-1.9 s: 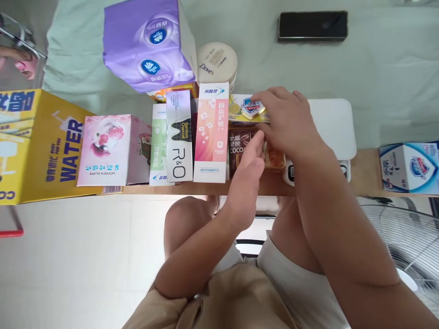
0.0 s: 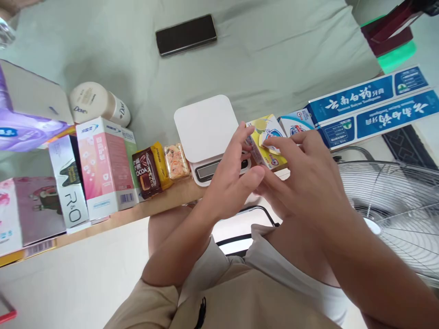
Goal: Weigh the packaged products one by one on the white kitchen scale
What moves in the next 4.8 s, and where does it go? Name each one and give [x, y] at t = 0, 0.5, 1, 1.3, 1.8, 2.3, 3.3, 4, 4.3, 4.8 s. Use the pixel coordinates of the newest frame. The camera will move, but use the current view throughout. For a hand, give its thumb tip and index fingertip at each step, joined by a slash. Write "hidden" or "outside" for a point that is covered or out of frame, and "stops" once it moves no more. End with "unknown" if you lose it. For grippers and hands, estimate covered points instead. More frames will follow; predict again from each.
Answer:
clear-wrapped golden pastry snack: [176, 162] [176, 162] [176, 162] [176, 162] [177, 166] [166, 170] hidden [176, 150] [179, 140] [230, 156]
left hand: [261, 165]/[259, 128] [280, 183]/[274, 155] [289, 194]/[280, 159] [272, 191]/[272, 163] [137, 190]/[159, 158] [104, 200]/[129, 160] [168, 194]/[179, 150] [164, 191]/[166, 147] [175, 199]/[186, 150] [241, 225]/[249, 164]
right hand: [263, 163]/[263, 145] [270, 175]/[270, 177] [283, 170]/[295, 185] [257, 192]/[266, 201] [186, 179]/[170, 159] [176, 178]/[155, 155] unknown

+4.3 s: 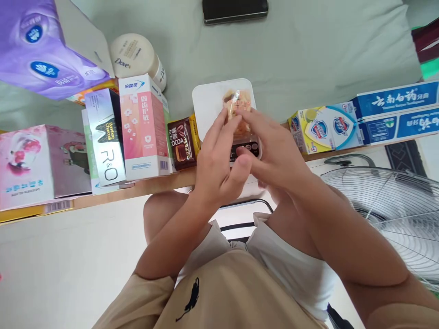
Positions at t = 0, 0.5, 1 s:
clear-wrapped golden pastry snack: [237, 107] [288, 130] [296, 136]
left hand: [244, 159]/[247, 116] [307, 192]/[309, 139] [307, 181]/[301, 137]
right hand: [238, 150]/[226, 116] [287, 157]/[276, 136] [294, 173]/[283, 171]

